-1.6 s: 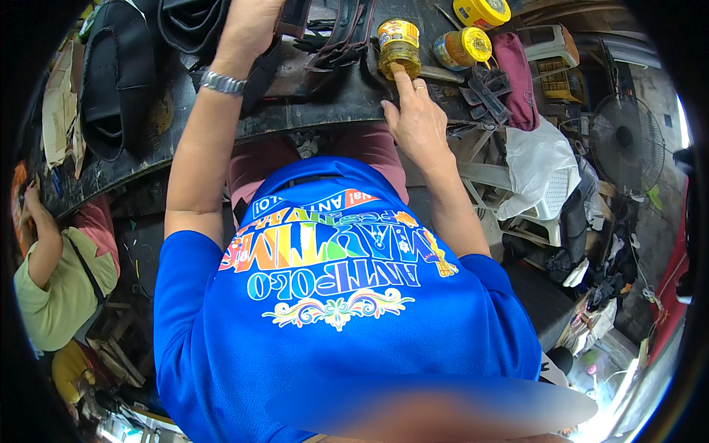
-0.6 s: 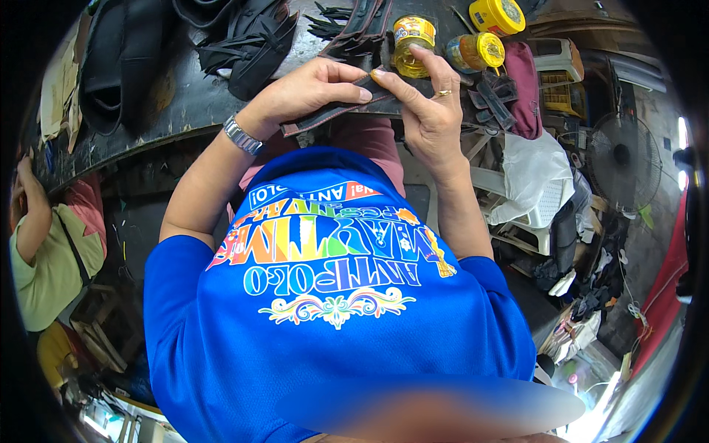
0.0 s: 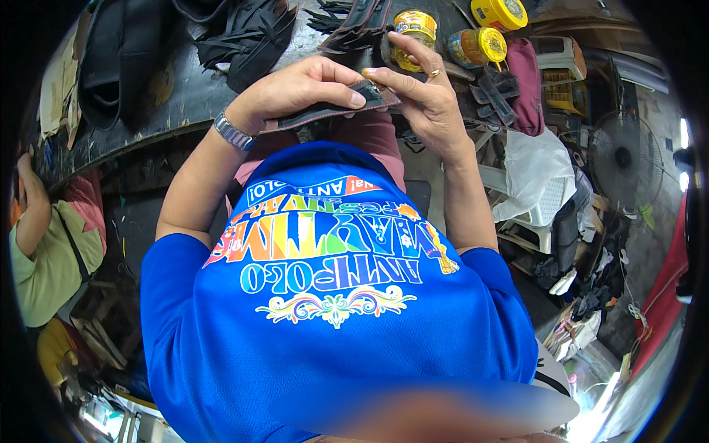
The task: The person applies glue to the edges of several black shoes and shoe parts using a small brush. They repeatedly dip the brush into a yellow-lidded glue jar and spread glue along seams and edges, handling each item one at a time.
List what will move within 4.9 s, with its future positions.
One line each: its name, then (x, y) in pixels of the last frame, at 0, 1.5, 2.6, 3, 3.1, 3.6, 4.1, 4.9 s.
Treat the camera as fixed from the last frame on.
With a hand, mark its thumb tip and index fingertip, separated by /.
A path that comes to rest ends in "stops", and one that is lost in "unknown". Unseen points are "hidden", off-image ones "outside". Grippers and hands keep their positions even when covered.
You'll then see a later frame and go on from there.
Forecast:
black strap with reddish-brown edges: (330, 109) (352, 60) (315, 58) (315, 53) (312, 54) (314, 55) (311, 55) outside
left hand: (362, 100)/(372, 106) (352, 29)/(363, 22) (344, 67)/(350, 69) (346, 62)/(356, 61) (344, 63)/(357, 60) (339, 60)/(349, 57) (338, 63)/(345, 61) (340, 91)/(346, 75)
right hand: (391, 94)/(368, 74) (365, 116)/(403, 45) (397, 98)/(409, 64) (402, 107)/(378, 73) (387, 104)/(362, 65) (382, 115)/(356, 91) (366, 114)/(343, 95) outside

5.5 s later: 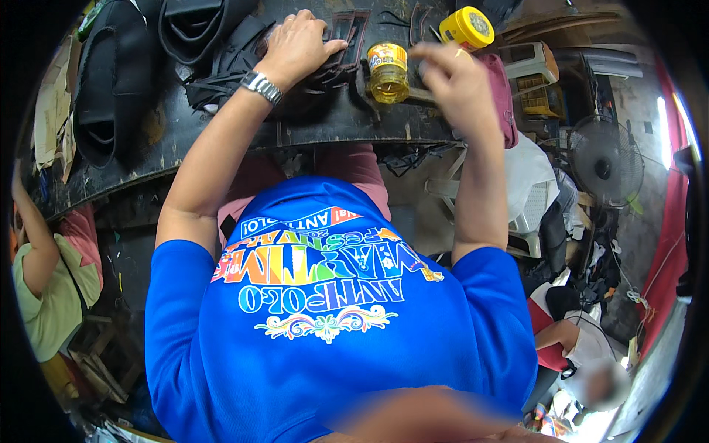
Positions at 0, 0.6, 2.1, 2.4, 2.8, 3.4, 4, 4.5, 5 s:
black strap with reddish-brown edges: (340, 35) (341, 35) (317, 134) (320, 125) (320, 127) (335, 90) (301, 97) (307, 94) (298, 95)
left hand: (342, 42)/(323, 25) (332, 39)/(322, 29) (341, 115)/(356, 109) (332, 110)/(343, 110) (334, 109)/(348, 102) (319, 70)/(335, 59) (327, 113)/(331, 105) (331, 103)/(330, 96) (327, 104)/(333, 92)
right hand: (424, 66)/(415, 46) (376, 131)/(388, 94) (372, 120)/(347, 100) (376, 126)/(358, 123) (381, 112)/(360, 96) (350, 137)/(397, 70) (381, 127)/(395, 94) (402, 130)/(393, 109) (370, 137)/(349, 106)

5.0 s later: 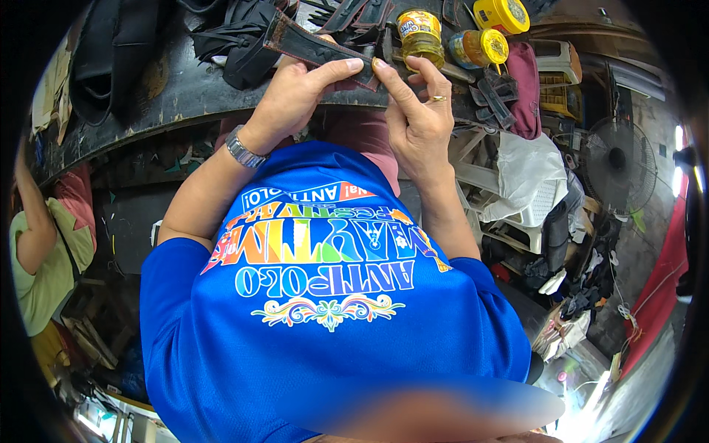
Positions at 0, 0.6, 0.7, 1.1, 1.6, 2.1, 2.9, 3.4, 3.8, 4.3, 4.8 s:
black strap with reddish-brown edges: (319, 51) (318, 48) (320, 47) (365, 81) outside outside stops
black strap with reddish-brown edges: (345, 13) (345, 13) (345, 13) (345, 13) (345, 13) (345, 13) outside (330, 52) (340, 103) (337, 109) (320, 91)
left hand: (351, 64)/(358, 52) (346, 57)/(355, 47) (343, 55)/(353, 44) (369, 112)/(372, 94) (333, 63)/(331, 52) (332, 73)/(332, 65) (356, 8)/outside (354, 28)/(363, 28) (373, 92)/(382, 88) (370, 100)/(377, 104) (351, 69)/(365, 85)
right hand: (393, 105)/(375, 69) (392, 101)/(371, 76) (383, 106)/(355, 91) (374, 91)/(403, 24) outside outside (405, 106)/(424, 62) (414, 102)/(417, 72) (414, 98)/(396, 77) (408, 100)/(386, 77) (403, 109)/(382, 99)

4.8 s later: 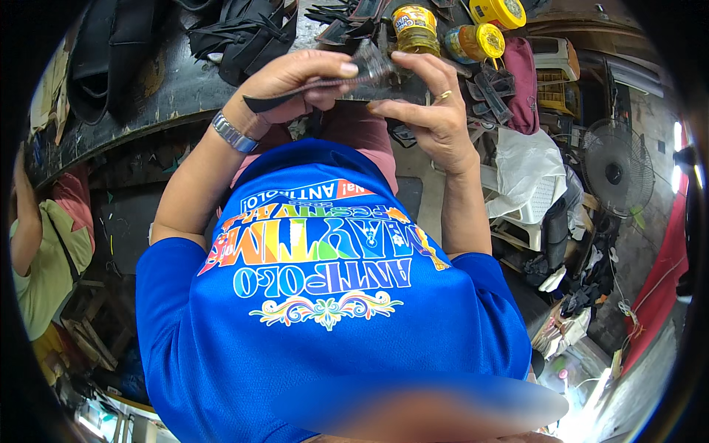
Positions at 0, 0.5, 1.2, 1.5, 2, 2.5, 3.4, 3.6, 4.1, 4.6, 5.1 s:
black strap with reddish-brown edges: (316, 86) (353, 56) (322, 63) (320, 57) (312, 57) (312, 58) outside outside outside hidden hidden
black strap with reddish-brown edges: (372, 2) (372, 2) (372, 2) (372, 2) (372, 2) (372, 2) (372, 2) (372, 2) (372, 2) outside (357, 60)
left hand: (346, 63)/(360, 79) (352, 48)/(363, 36) (346, 67)/(346, 68) (344, 62)/(341, 65) (345, 65)/(342, 68) (340, 66)/(339, 66) (338, 66)/(327, 24) (329, 63)/(327, 38) (331, 71)/(330, 58) (332, 63)/(331, 52) (345, 48)/(344, 38)
right hand: (399, 104)/(377, 93) (374, 103)/(428, 37) (411, 90)/(414, 58) (428, 101)/(415, 76) (392, 101)/(371, 70) (389, 101)/(369, 72) outside outside outside outside (386, 28)/outside

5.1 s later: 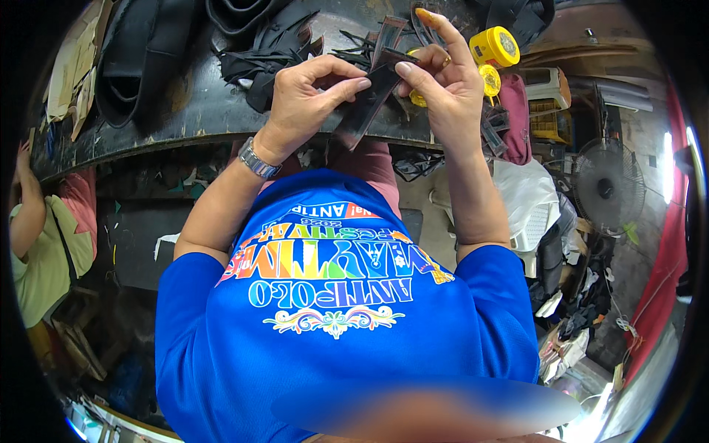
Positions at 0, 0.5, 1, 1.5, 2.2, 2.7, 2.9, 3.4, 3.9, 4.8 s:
black strap with reddish-brown edges: (371, 99) (355, 132) (347, 144) (342, 154) (338, 157) (341, 148) (338, 117) (353, 110) (339, 102) (335, 96)
left hand: (363, 87)/(362, 78) (368, 121)/(370, 107) (365, 126)/(372, 127) (370, 137)/(375, 135) (370, 144)/(380, 147) (370, 131)/(379, 133) (358, 96)/(370, 96) (371, 127)/(374, 122) (362, 113)/(365, 111) (361, 107)/(368, 100)
right hand: (400, 72)/(422, 16) (394, 112)/(434, 53) (414, 131)/(428, 94) (430, 139)/(416, 119) (392, 154)/(378, 138) (404, 142)/(391, 126) (400, 139)/(415, 105) (383, 147)/(410, 87) (411, 121)/(422, 96) (395, 139)/(377, 114)

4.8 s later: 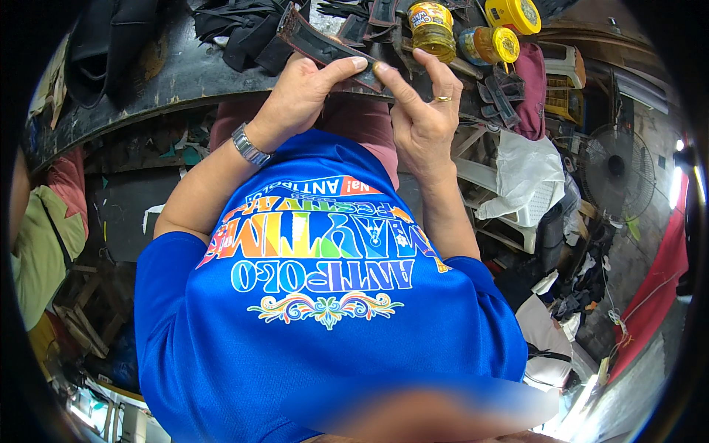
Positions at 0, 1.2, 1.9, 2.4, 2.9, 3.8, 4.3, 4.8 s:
black strap with reddish-brown edges: (329, 51) (370, 87) outside outside outside outside hidden hidden
black strap with reddish-brown edges: hidden hidden hidden hidden hidden outside (355, 90) (337, 106)
left hand: (358, 63)/(366, 55) (384, 102)/(373, 98) (347, 58)/(344, 48) (349, 48)/(352, 39) outside outside (378, 72)/(386, 69) (370, 88)/(379, 90)
right hand: (397, 99)/(376, 71) (381, 85)/(399, 20) outside outside (412, 92)/(438, 51) (433, 78)/(461, 38) (420, 91)/(405, 59) (418, 97)/(393, 72)

